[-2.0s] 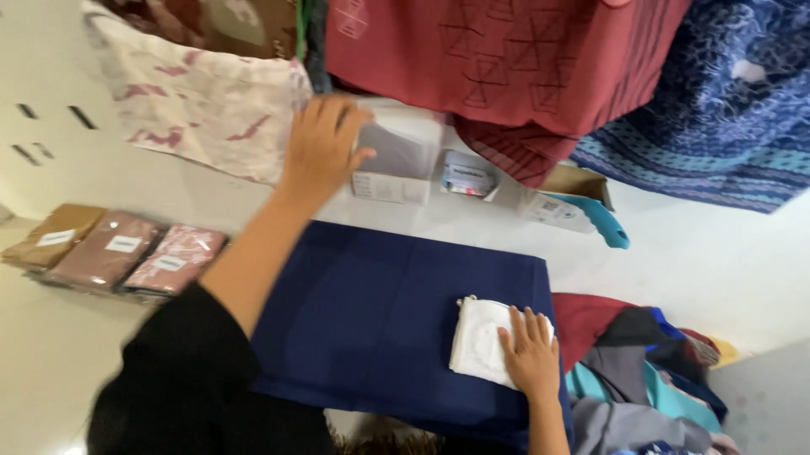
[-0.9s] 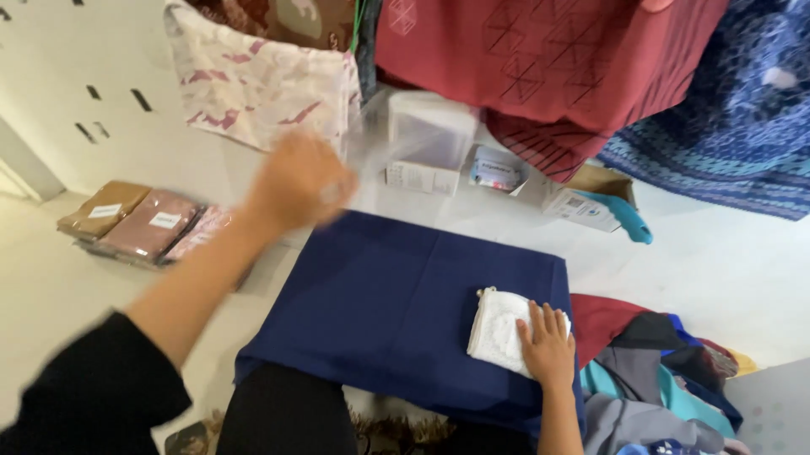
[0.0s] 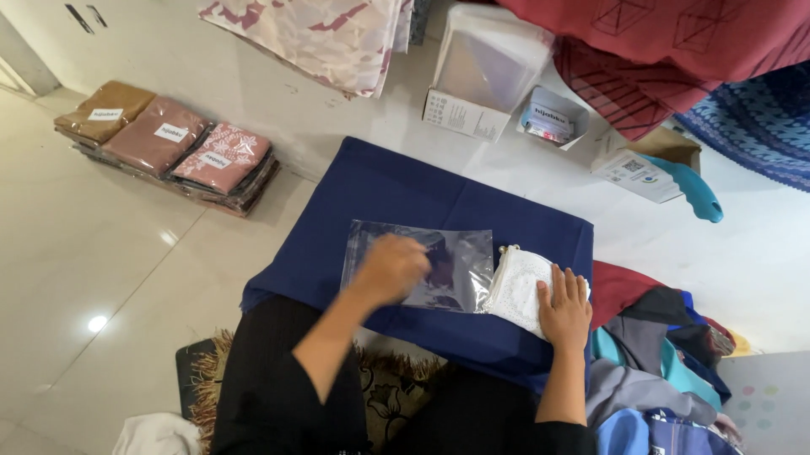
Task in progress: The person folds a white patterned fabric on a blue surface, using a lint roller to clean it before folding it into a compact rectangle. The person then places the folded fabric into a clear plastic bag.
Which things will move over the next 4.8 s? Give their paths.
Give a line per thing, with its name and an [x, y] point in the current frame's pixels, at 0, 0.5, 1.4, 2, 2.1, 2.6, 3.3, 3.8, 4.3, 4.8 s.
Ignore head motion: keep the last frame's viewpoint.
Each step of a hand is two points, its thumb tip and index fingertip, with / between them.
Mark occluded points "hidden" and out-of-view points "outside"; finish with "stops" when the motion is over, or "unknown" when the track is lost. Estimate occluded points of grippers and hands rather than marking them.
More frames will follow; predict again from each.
clear plastic bag: [419, 268] [417, 265] [388, 207] [407, 230] [411, 231] [429, 247] [420, 233] stops
left hand: [427, 262]/[425, 267] [365, 260]/[363, 258] [369, 258]/[377, 258] [402, 280]/[414, 273] [408, 286]/[418, 276] [412, 252]/[415, 225] [496, 281]/[500, 248] [557, 314]/[556, 279] [561, 279]/[563, 262] [510, 232]/[529, 252]
right hand: [540, 281]/[556, 268] [540, 282]/[555, 269] [541, 281]/[555, 268] [541, 279]/[555, 267] [541, 279]/[556, 267] [541, 281]/[556, 268] [584, 295]/[596, 277] [559, 328]/[570, 337] [572, 311]/[590, 309] [513, 326]/[545, 293]

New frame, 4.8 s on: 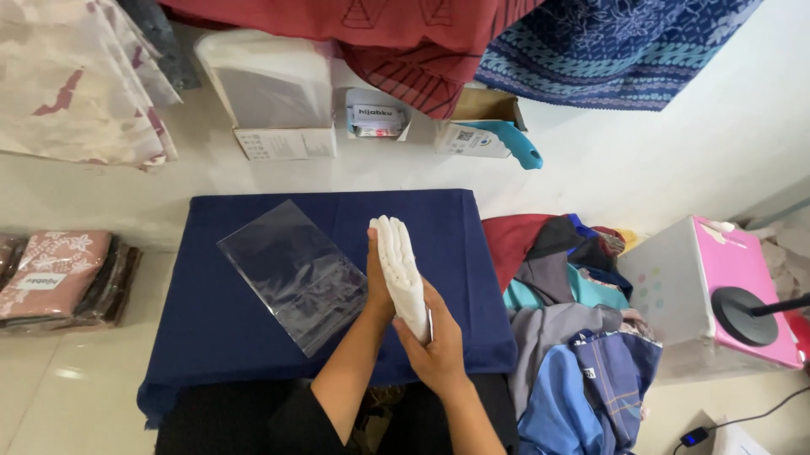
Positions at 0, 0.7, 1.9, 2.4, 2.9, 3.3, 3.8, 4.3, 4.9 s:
folded white patterned fabric: [402, 278] [378, 308] [351, 318] [341, 346] [338, 352] [355, 335] [392, 309] [366, 321] [363, 314]
clear plastic bag: [296, 277] [296, 277] [296, 277] [296, 277] [296, 277] [296, 277] [293, 265] [297, 268] [284, 262]
left hand: [369, 234]/[397, 245] [353, 259]/[390, 264] [295, 254]/[344, 269] [341, 335]/[334, 304] [340, 340]/[341, 309] [351, 301]/[346, 280] [326, 301]/[318, 299] [324, 282]/[322, 283] [341, 281]/[336, 281]
right hand: [399, 325]/[414, 282] [399, 323]/[388, 291] [350, 310]/[359, 301] [341, 350]/[346, 327] [345, 353]/[358, 317] [362, 339]/[339, 317] [398, 309]/[374, 292] [374, 322]/[348, 313] [364, 299]/[344, 290]

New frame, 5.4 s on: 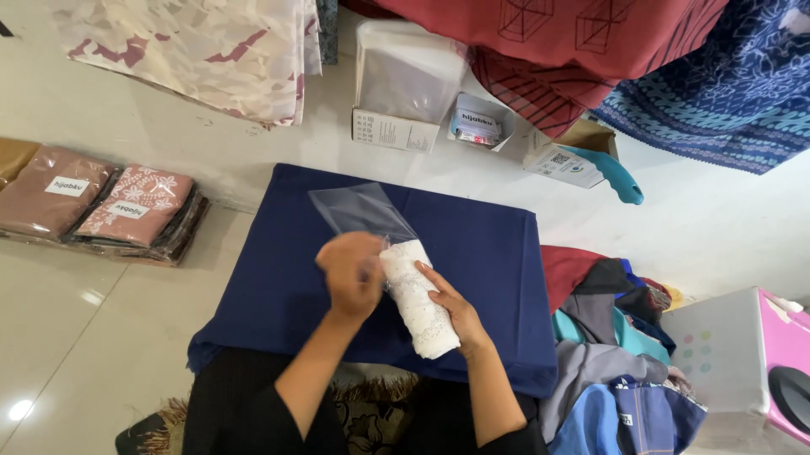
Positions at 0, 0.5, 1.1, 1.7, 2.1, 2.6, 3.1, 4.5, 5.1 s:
folded white patterned fabric: [418, 298] [408, 297] [396, 278] [404, 279] [390, 265] [380, 256] [378, 253] [382, 245] [386, 252]
clear plastic bag: [368, 226] [382, 240] [373, 247] [386, 252] [378, 243] [372, 244] [373, 242] [384, 235] [388, 242]
left hand: [380, 257]/[385, 250] [398, 276]/[383, 270] [385, 284]/[383, 282] [382, 288]/[388, 285] [384, 295]/[384, 288] [381, 298]/[390, 285] [391, 295]/[377, 286] [388, 289]/[367, 274] [385, 302]/[336, 265]
right hand: [430, 295]/[422, 262] [405, 294]/[398, 268] [395, 306]/[393, 267] [402, 321]/[398, 290] [389, 303]/[382, 273] [389, 300]/[384, 277] [393, 311]/[383, 288] [448, 281]/[449, 277] [451, 295]/[444, 286]

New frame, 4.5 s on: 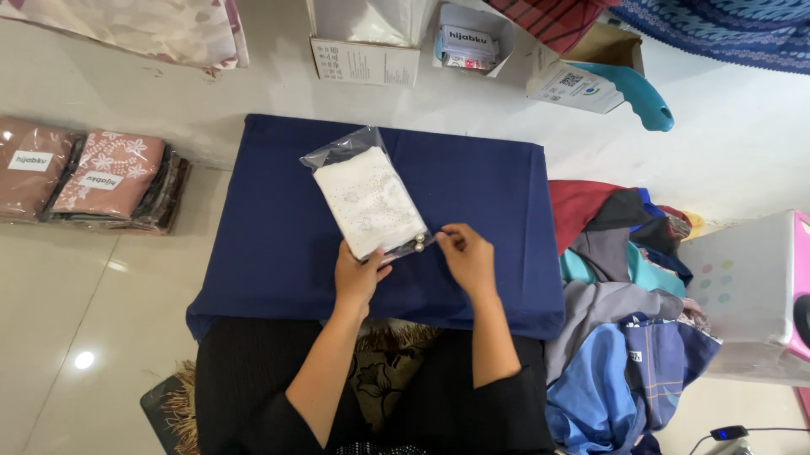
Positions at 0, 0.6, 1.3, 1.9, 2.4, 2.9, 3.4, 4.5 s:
clear plastic bag: [366, 195] [368, 203] [369, 205] [369, 207] [372, 210] [367, 207] [365, 207] [385, 227]
left hand: [378, 251]/[356, 236] [373, 267]/[318, 230] [377, 270]/[376, 245] [389, 275]/[385, 265] [401, 286]/[390, 285] [419, 309]/[412, 283] [424, 312]/[416, 283] [381, 205]/[387, 179]
right hand: [442, 238]/[444, 234] [447, 253]/[438, 244] [436, 260]/[430, 249] [439, 259]/[435, 256] [446, 263]/[433, 253] [416, 285]/[383, 256] [407, 265]/[381, 251] [425, 264]/[413, 246]

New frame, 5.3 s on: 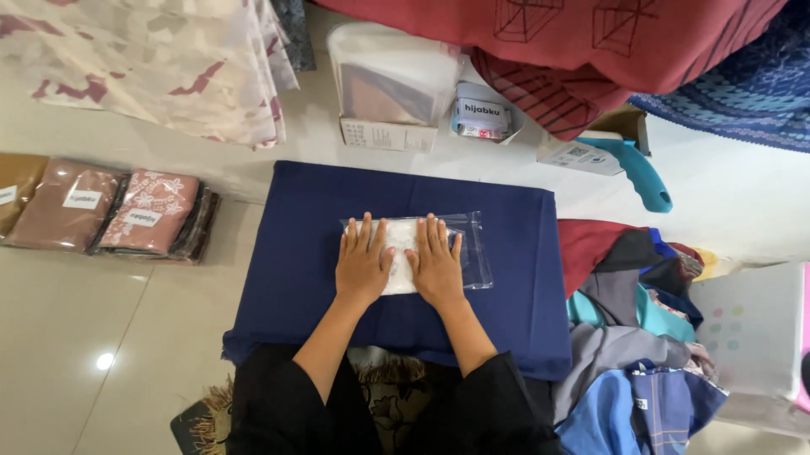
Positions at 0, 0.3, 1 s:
folded white patterned fabric: [397, 255] [395, 256] [398, 295]
clear plastic bag: [415, 254] [415, 254] [412, 284]
left hand: [391, 251]/[383, 221] [390, 252]/[381, 223] [432, 242]/[421, 231]
right hand: [408, 251]/[421, 221] [405, 252]/[418, 222] [480, 291]/[479, 300]

